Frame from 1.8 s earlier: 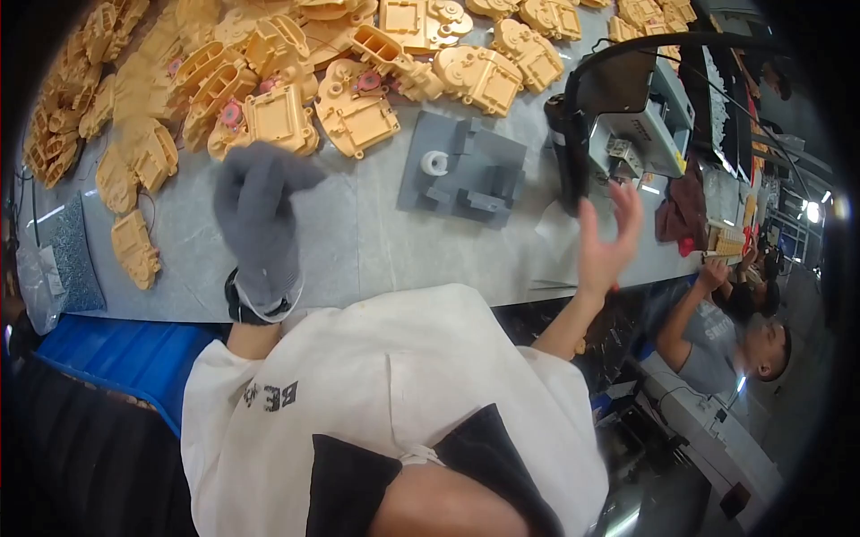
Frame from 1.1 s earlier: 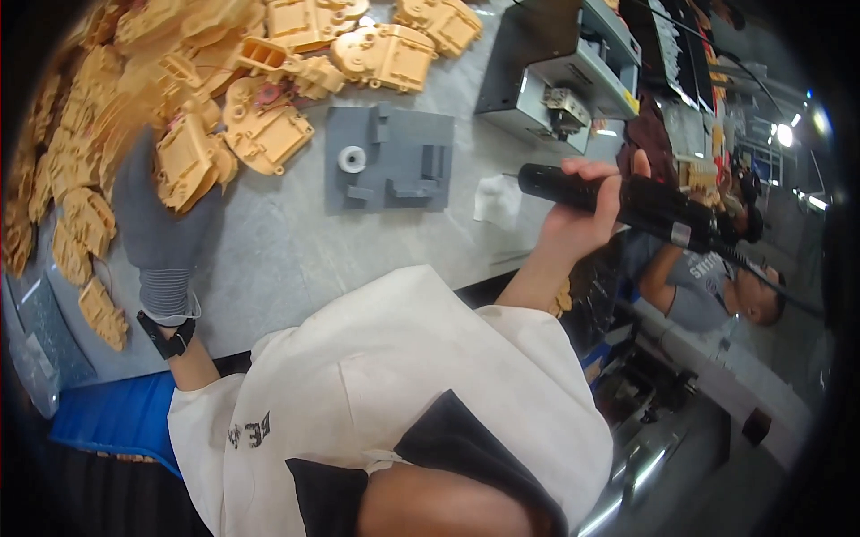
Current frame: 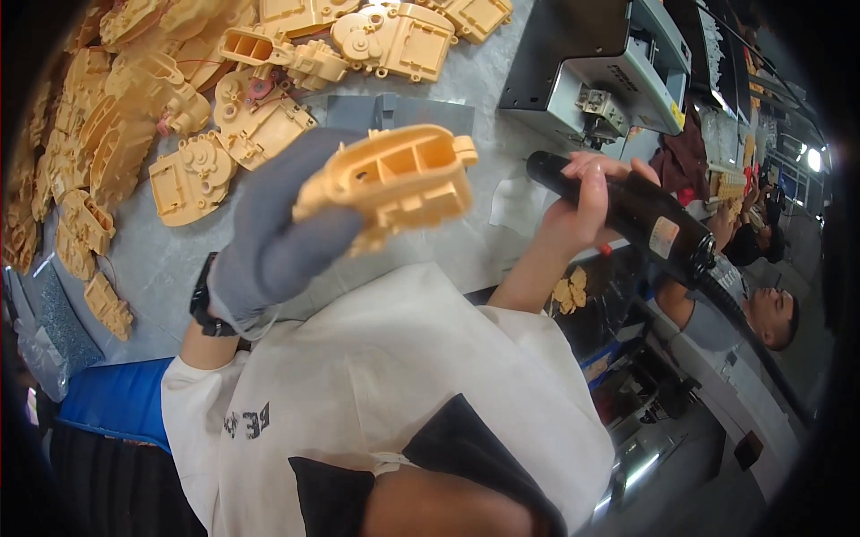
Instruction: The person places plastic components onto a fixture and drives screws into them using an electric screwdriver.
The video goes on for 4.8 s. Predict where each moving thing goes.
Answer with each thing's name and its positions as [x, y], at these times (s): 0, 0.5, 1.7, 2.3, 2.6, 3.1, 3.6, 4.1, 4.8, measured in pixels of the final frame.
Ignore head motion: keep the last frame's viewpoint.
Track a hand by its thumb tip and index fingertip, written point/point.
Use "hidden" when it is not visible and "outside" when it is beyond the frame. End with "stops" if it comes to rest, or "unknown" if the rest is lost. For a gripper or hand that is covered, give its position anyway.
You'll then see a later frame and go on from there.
black electric screwdriver: [625, 208] [630, 205] [713, 195] [584, 302] [567, 285] [559, 277] [561, 284] [556, 286] [518, 272]
yellow plastic gearbox housing: [390, 185] [413, 151] [421, 170] [414, 170] [413, 167] stops
left hand: [378, 231]/[387, 155] [413, 195]/[448, 109] [401, 210]/[394, 132] [402, 210]/[403, 137] [400, 209]/[403, 134] [403, 209]/[404, 132] [401, 207]/[402, 132] [405, 208]/[402, 132] [408, 206]/[409, 130]
right hand: [595, 168]/[638, 156] [603, 167]/[638, 151] [707, 163]/[736, 148] [578, 310]/[652, 259] [580, 310]/[646, 262] [577, 310]/[643, 268] [572, 309]/[663, 275] [561, 306]/[651, 268] [517, 291]/[601, 253]

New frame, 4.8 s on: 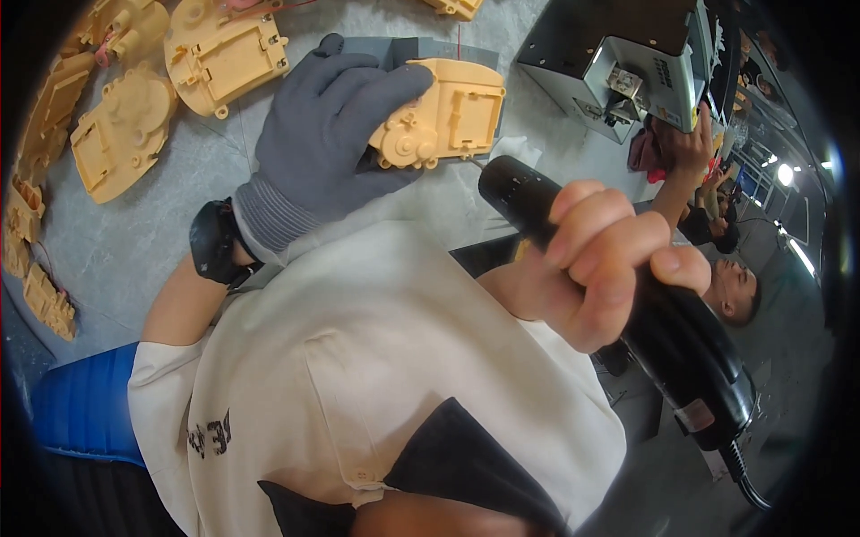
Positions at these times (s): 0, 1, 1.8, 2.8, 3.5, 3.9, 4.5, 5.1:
black electric screwdriver: [625, 279] [589, 369] [545, 276] [547, 321] [530, 291] [543, 278] [581, 317] [536, 334]
yellow plastic gearbox housing: [441, 113] [439, 116] [447, 118] [463, 132] [460, 108] stops
left hand: [403, 158]/[431, 70] [397, 163]/[424, 72] [401, 163]/[431, 74] [416, 170]/[441, 98] [426, 167]/[455, 96] [424, 155]/[455, 94] [419, 151]/[451, 89] [413, 150]/[456, 85]
right hand: [581, 283]/[679, 263] [535, 364]/[677, 370] [541, 297]/[683, 250] [527, 387]/[662, 343] [510, 346]/[655, 301] [555, 331]/[679, 275] [610, 386]/[717, 333] [554, 370]/[639, 361]

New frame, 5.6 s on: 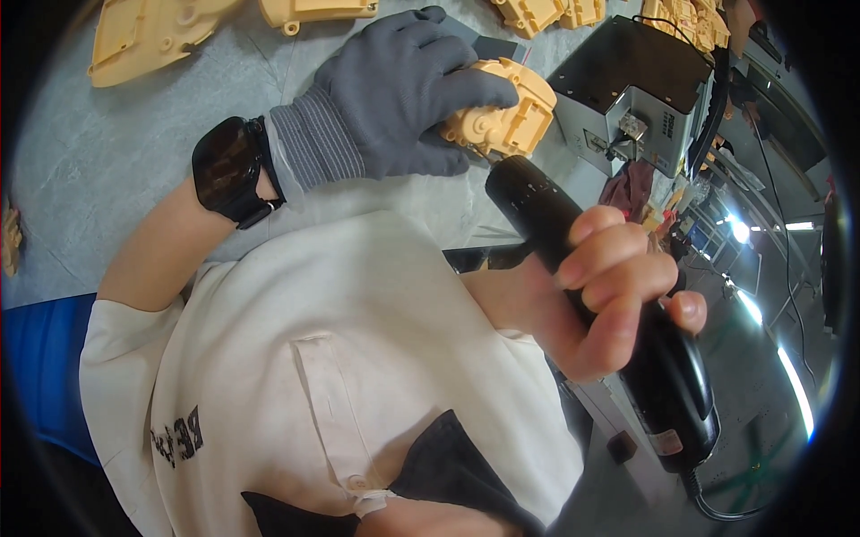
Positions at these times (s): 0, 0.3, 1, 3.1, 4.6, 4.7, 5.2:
black electric screwdriver: [613, 298] [614, 300] [617, 289] [633, 279] [680, 286] [696, 270] [697, 229]
left hand: [446, 142]/[508, 87] [448, 144]/[510, 87] [450, 145]/[497, 86] [436, 139]/[497, 89] [432, 138]/[481, 74] [443, 146]/[493, 68] [433, 147]/[485, 54]
right hand: [626, 318]/[712, 302] [630, 330]/[712, 311] [638, 337]/[718, 307] [629, 291]/[703, 276] [696, 317]/[754, 301] [716, 284]/[771, 276] [710, 230]/[770, 224]

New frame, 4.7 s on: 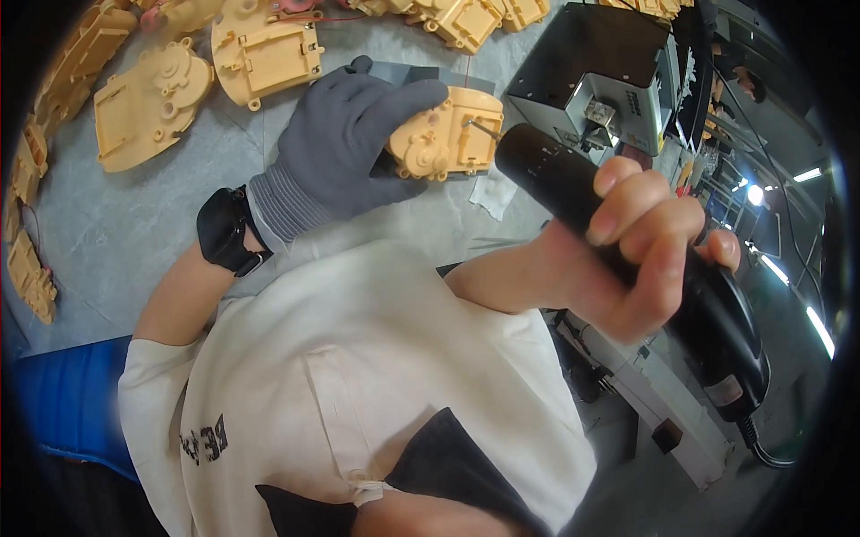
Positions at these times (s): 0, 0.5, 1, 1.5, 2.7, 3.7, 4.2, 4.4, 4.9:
black electric screwdriver: [645, 252] [637, 209] [635, 215] [626, 243] [645, 204] [651, 183] [633, 176] [681, 330] [600, 433]
left hand: [413, 173]/[437, 94] [405, 176]/[427, 83] [409, 178]/[431, 88] [417, 154]/[419, 117] [429, 170]/[426, 75] [427, 184]/[422, 86] [429, 128]/[418, 61] [415, 109]/[405, 54] [403, 57]/outside
right hand: [674, 263]/[739, 242] [655, 206]/[725, 183] [654, 216]/[722, 187] [673, 304]/[727, 263] [658, 203]/[731, 158] [641, 150]/[711, 121] [603, 143]/[668, 110] [655, 389]/[713, 391] [625, 444]/[650, 455]

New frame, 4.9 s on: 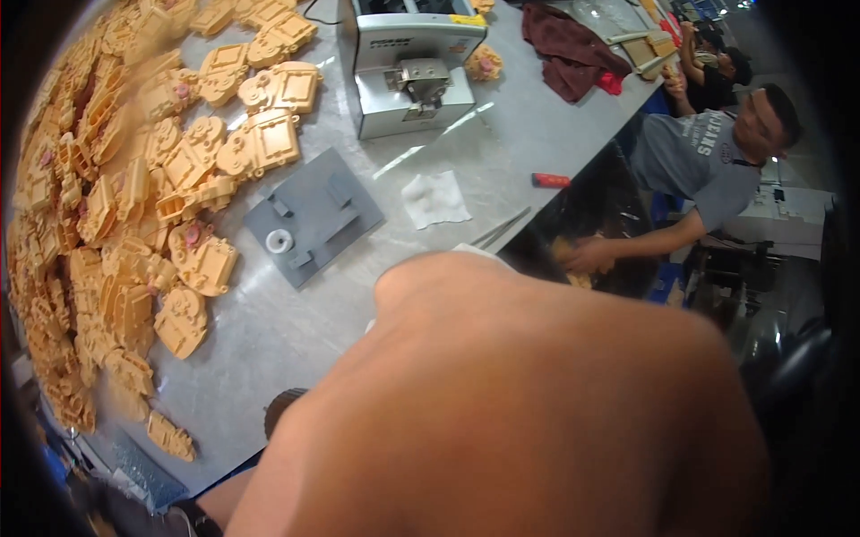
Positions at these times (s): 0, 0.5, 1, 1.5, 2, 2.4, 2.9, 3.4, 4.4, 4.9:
black electric screwdriver: [286, 409] [271, 491] [249, 473] [440, 240] [513, 203] [461, 163] [450, 163] [515, 271] [499, 33] [473, 18]
yellow plastic gearbox housing: [181, 321] [181, 321] [181, 321] [167, 321] [290, 216] [304, 203] [312, 190] [259, 200] [308, 206] [312, 205]
left hand: [265, 199]/[240, 164] [193, 310]/[156, 280] [204, 338]/[162, 306] [177, 338]/[136, 319] [249, 265]/[265, 256] [323, 242]/[303, 168] [313, 224]/[304, 156] [304, 207]/[263, 133] [317, 245]/[276, 196] [324, 245]/[282, 202]
right hand: [609, 424]/[683, 430] [511, 486]/[577, 497] [458, 491]/[509, 502] [521, 273]/[562, 304] [675, 147]/[685, 194] [582, 135]/[596, 234] [523, 164]/[535, 278] [661, 334]/[670, 366] [450, 26]/[474, 10] outside

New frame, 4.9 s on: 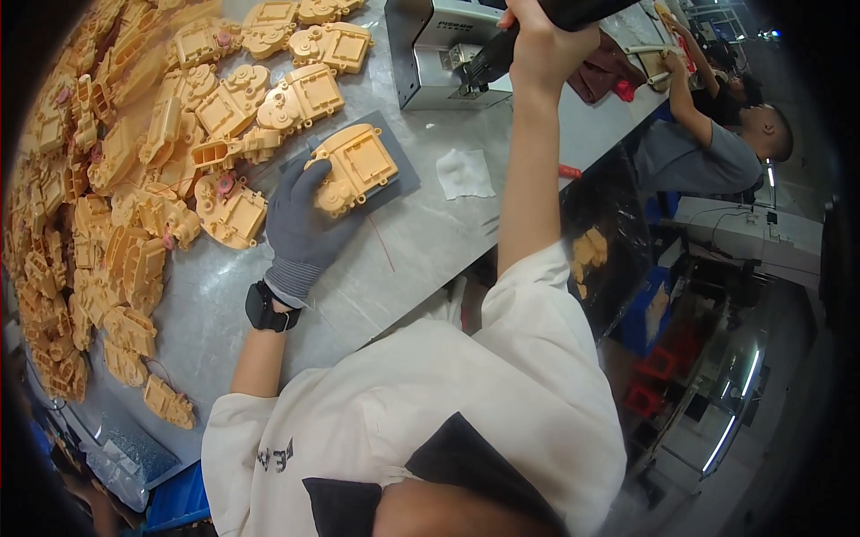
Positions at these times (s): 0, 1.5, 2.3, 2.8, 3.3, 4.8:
black electric screwdriver: [544, 24] [517, 153] [459, 123] [610, 68] [536, 147] [612, 74]
right hand: outside [473, 138]/[530, 79] [407, 115]/[459, 66] [590, 40]/[601, 27] [510, 129]/[555, 70] [572, 39]/[608, 19]

